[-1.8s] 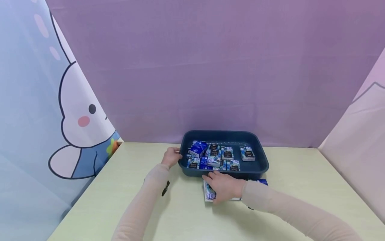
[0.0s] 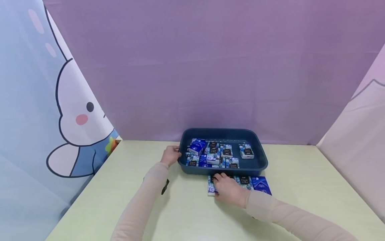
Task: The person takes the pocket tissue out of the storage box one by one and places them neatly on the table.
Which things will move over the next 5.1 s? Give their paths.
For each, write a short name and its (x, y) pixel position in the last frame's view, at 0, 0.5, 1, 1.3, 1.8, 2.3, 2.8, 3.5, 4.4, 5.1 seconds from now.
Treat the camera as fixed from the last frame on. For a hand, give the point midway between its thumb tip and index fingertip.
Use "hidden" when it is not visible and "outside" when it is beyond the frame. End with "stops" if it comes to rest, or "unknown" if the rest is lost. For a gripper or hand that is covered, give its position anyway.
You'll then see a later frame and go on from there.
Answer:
right hand: (213, 189) (214, 187) (227, 159) (236, 150) (243, 148) (239, 145) (241, 148) (243, 151) (239, 150) (238, 147)

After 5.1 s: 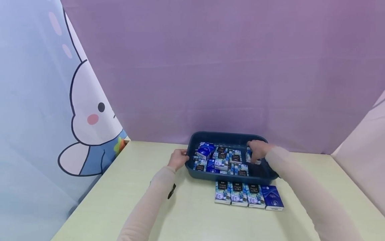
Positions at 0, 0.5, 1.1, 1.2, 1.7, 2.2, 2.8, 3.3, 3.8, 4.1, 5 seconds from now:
blue floral tissue pack with black label: (253, 155) (254, 160) (245, 174) (242, 176) (229, 183) (211, 188) (205, 193) (207, 191) stops
right hand: (248, 152) (249, 157) (239, 172) (237, 173) (223, 181) (205, 188) (199, 192) (201, 193) (203, 193) (205, 193) (207, 193)

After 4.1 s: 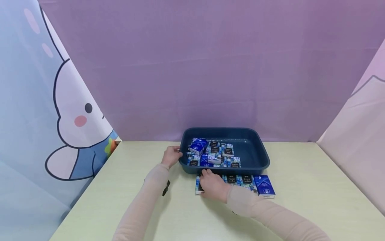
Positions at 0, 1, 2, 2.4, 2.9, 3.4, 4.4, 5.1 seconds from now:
right hand: (200, 188) (202, 187) (229, 154) (231, 160) (233, 161) (232, 162) (232, 161) (231, 156)

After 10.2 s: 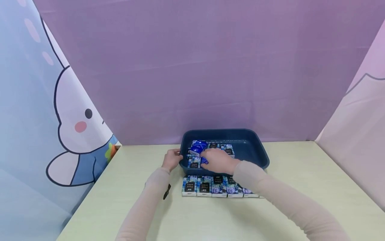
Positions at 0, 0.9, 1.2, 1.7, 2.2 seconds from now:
right hand: (199, 163) (213, 154) (211, 156) stops

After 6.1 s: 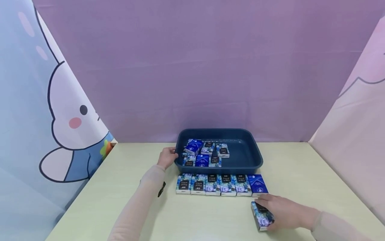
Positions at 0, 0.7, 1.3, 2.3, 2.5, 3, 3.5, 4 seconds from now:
blue floral tissue pack with purple rose: (263, 216) (265, 212) (264, 207) stops
right hand: (259, 216) (261, 213) (261, 208) (261, 207) (261, 207) (258, 204) (248, 167) (229, 138)

